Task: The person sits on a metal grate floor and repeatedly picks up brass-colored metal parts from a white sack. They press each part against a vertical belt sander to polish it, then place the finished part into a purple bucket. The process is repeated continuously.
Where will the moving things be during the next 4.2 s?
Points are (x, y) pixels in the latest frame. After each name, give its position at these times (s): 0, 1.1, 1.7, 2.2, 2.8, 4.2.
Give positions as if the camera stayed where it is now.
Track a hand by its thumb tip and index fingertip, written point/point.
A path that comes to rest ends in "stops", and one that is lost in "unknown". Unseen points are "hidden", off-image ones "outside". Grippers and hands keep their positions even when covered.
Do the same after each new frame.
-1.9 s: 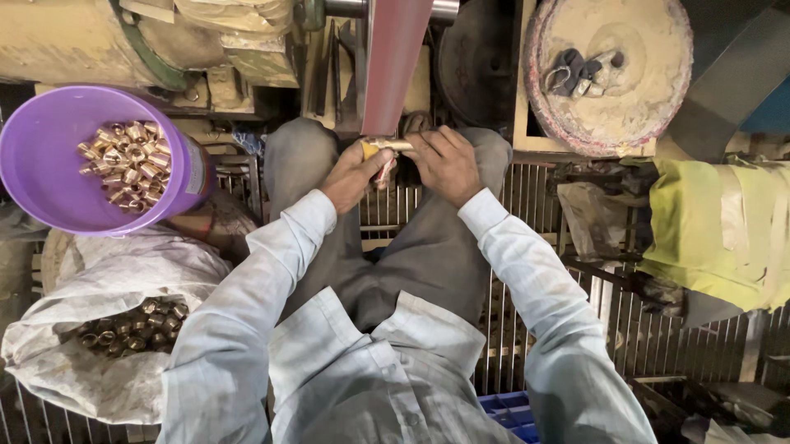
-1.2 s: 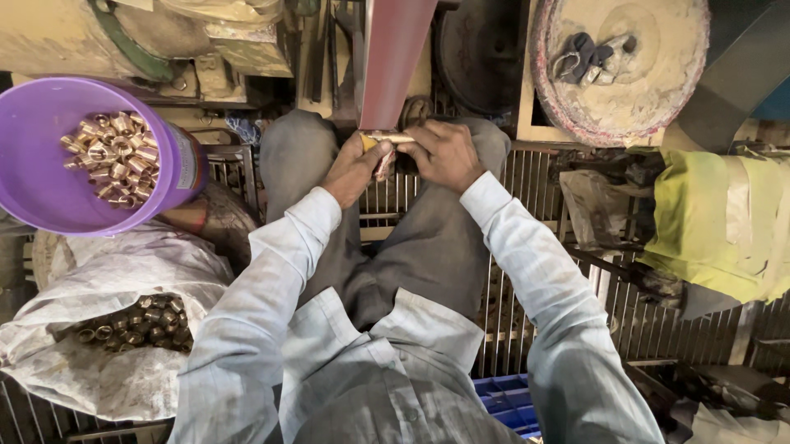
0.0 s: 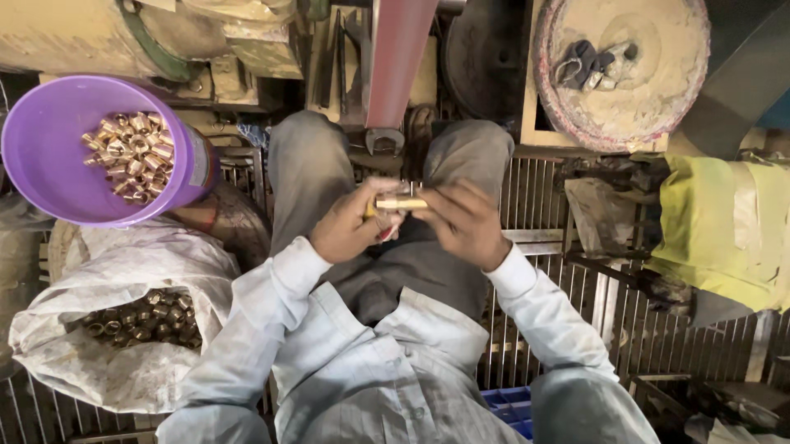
brass holding rod: (412, 203) (402, 136) (404, 134) (399, 138) (411, 138) (402, 138)
yellow tool with rag padding: (379, 215) (378, 149) stops
small brass fitting: (388, 202) (382, 134) stops
left hand: (395, 217)/(400, 188) (392, 145)/(399, 145) (391, 142)/(397, 141) (392, 144)/(397, 145) (395, 146)/(399, 144) (391, 140)/(397, 144)
right hand: (419, 213)/(423, 191) (409, 142)/(409, 127) (404, 142)/(406, 128) (403, 138)/(403, 134) (406, 130)/(411, 152) (406, 144)/(405, 133)

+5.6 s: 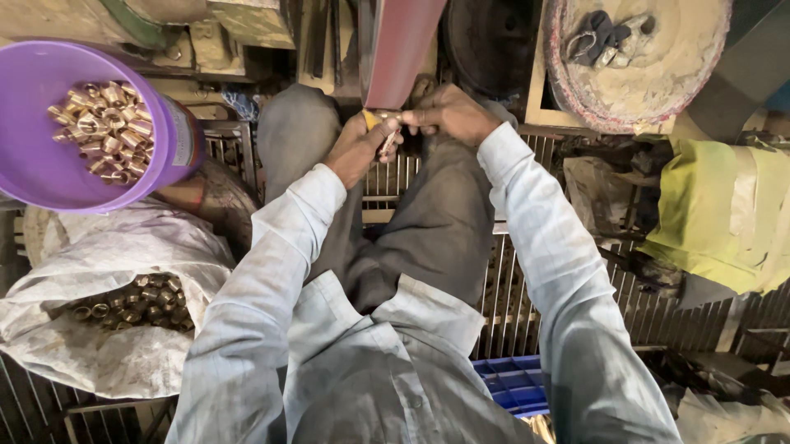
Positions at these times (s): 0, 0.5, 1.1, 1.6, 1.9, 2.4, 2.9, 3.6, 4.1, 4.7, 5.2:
brass holding rod: (402, 117) (421, 195) (416, 117) (412, 113) (408, 113) (388, 187) (335, 267) (349, 267) (352, 263) (354, 271) (357, 284)
yellow tool with rag padding: (377, 127) (385, 197) (384, 126) (381, 124) (381, 122) (371, 191) (311, 239) hidden hidden hidden (241, 342)
small brass fitting: (385, 116) (394, 193) (392, 113) (390, 111) (390, 111) (367, 183) (326, 255) hidden hidden hidden hidden
left hand: (394, 120)/(402, 125) (402, 219)/(406, 176) (402, 122)/(410, 121) (399, 116)/(408, 119) (398, 117)/(407, 118) (358, 194)/(380, 160) (330, 236)/(336, 237) outside (139, 286)/(133, 287) (142, 266)/(133, 262) (210, 310)/(239, 295)
right hand: (407, 116)/(421, 131) (426, 209)/(433, 183) (423, 126)/(427, 104) (417, 119)/(420, 106) (416, 109)/(426, 121) (406, 197)/(408, 197) (336, 282)/(342, 294) (350, 283)/(363, 273) (352, 276)/(363, 269) (352, 285)/(359, 273) (341, 305)/(341, 285)

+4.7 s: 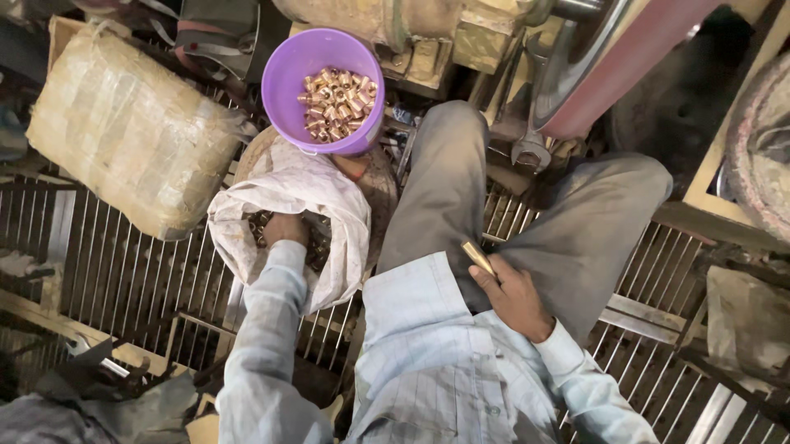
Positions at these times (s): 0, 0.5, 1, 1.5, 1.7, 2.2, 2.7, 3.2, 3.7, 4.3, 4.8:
brass holding rod: (479, 259) (483, 266) (519, 289) (529, 296) (522, 298) (530, 295) (520, 291) (518, 294) (550, 288) (568, 251) (564, 213)
yellow tool with rag padding: hidden (374, 272) (471, 294) (479, 285) (474, 283) (481, 273) (504, 280) (516, 276) (503, 255) (522, 237) (529, 207)
small brass fitting: hidden (382, 236) (494, 277) (505, 277) (501, 279) (504, 266) (509, 278) (508, 285) (526, 263) (537, 232) (541, 203)
left hand: (300, 215)/(296, 210) (366, 236)/(388, 236) (485, 277)/(499, 276) (499, 282)/(508, 272) (494, 286)/(502, 273) (499, 271)/(511, 266) (509, 257)/(513, 256) (514, 263)/(510, 270) (495, 237)/(508, 247) (531, 245)/(543, 223) (541, 212)/(541, 209)
right hand: (474, 268)/(480, 265) (461, 278)/(468, 262) (501, 295)/(506, 263) (525, 306)/(539, 286) (525, 314)/(537, 291) (516, 299)/(522, 277) (518, 302)/(523, 285) (510, 302)/(507, 286) (538, 303)/(530, 287) (560, 260)/(571, 242) (565, 221)/(572, 206)

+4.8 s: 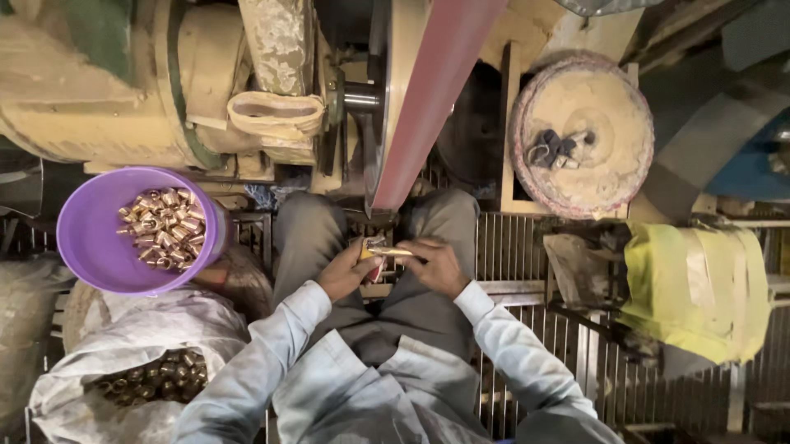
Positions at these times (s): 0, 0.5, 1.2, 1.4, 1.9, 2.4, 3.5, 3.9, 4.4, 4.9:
brass holding rod: (397, 252) (397, 249) (395, 209) (394, 205) (396, 201) (392, 200) (401, 209) (390, 236) (388, 208) (388, 205)
yellow tool with rag padding: (369, 255) (370, 254) (371, 218) (371, 214) (370, 211) (369, 209) (368, 219) (364, 238) (367, 217) (366, 214)
small brass fitting: (377, 249) (377, 246) (375, 206) (374, 203) (376, 201) (374, 198) (373, 207) (372, 234) (370, 207) (370, 204)
left hand: (380, 257)/(381, 252) (379, 253)/(383, 232) (379, 215)/(387, 211) (378, 210)/(385, 209) (378, 207)/(382, 205) (377, 204)/(381, 203) (379, 216)/(384, 207) (370, 243)/(375, 220) (376, 214)/(382, 210) (374, 211)/(379, 208)
right hand: (401, 259)/(402, 243) (402, 254)/(406, 238) (400, 218)/(403, 203) (397, 212)/(401, 199) (396, 206)/(396, 197) (393, 201)/(398, 199) (397, 199)/(406, 223) (399, 245)/(400, 229) (394, 213)/(396, 201) (392, 209)/(397, 201)

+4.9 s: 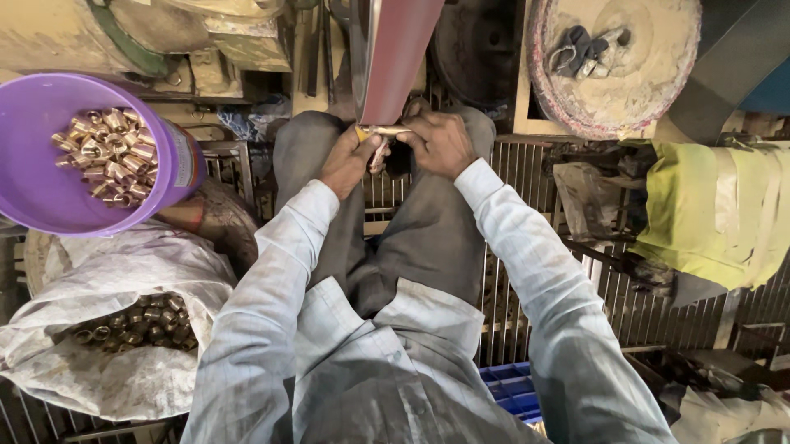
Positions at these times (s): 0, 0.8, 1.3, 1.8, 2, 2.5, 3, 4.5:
brass holding rod: (395, 131) (392, 130) (410, 185) (392, 134) (394, 134) (391, 132) (393, 134) (401, 138)
yellow tool with rag padding: (369, 141) (370, 141) (373, 188) (367, 145) stops
small brass fitting: (374, 130) (373, 129) (385, 183) (370, 131) stops
left hand: (378, 138)/(384, 134) (380, 137)/(389, 134) (379, 195)/(387, 165) (378, 143)/(385, 135) stops
right hand: (400, 136)/(405, 126) (400, 127)/(403, 129) (419, 198)/(419, 173) (408, 143)/(402, 127) (406, 144)/(401, 128) (404, 135)/(401, 125) (401, 126)/(401, 135) (404, 130)/(408, 151)

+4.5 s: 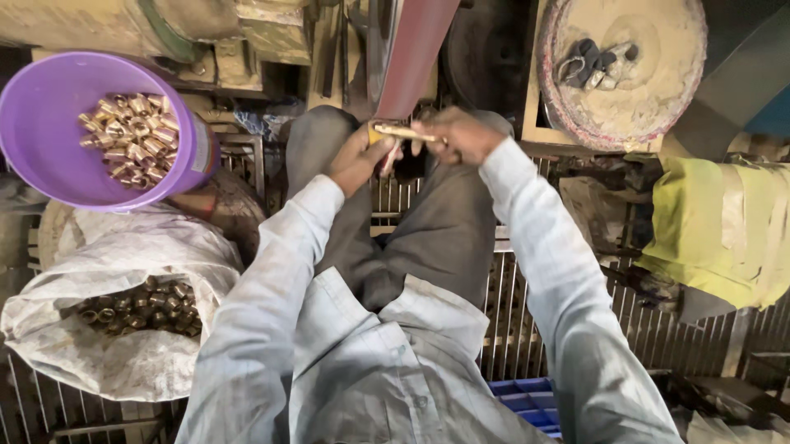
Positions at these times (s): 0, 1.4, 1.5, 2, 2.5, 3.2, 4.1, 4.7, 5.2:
brass holding rod: (413, 134) (413, 141) (410, 131) (405, 127) (401, 181) (370, 283) (358, 263) (379, 262) (391, 245)
yellow tool with rag padding: (380, 142) (382, 148) (380, 142) (379, 136) (370, 182) (329, 274) (188, 232) hidden hidden
small brass fitting: (385, 128) (389, 137) (387, 128) (385, 125) (376, 168) (341, 270) hidden hidden hidden
left hand: (392, 142)/(398, 131) (392, 149)/(401, 140) (393, 139)/(403, 139) (388, 133)/(395, 131) (377, 181)/(384, 160) (345, 295)/(358, 255) (191, 216)/(210, 214) (29, 102)/(28, 108) (143, 291)/(153, 288)
right hand: (417, 126)/(420, 148) (418, 150)/(422, 131) (417, 141)/(420, 123) (415, 131)/(416, 121) (419, 172)/(418, 202) (387, 277)/(383, 304) (369, 277)/(384, 277) (391, 276)/(397, 276) (402, 261)/(394, 267)

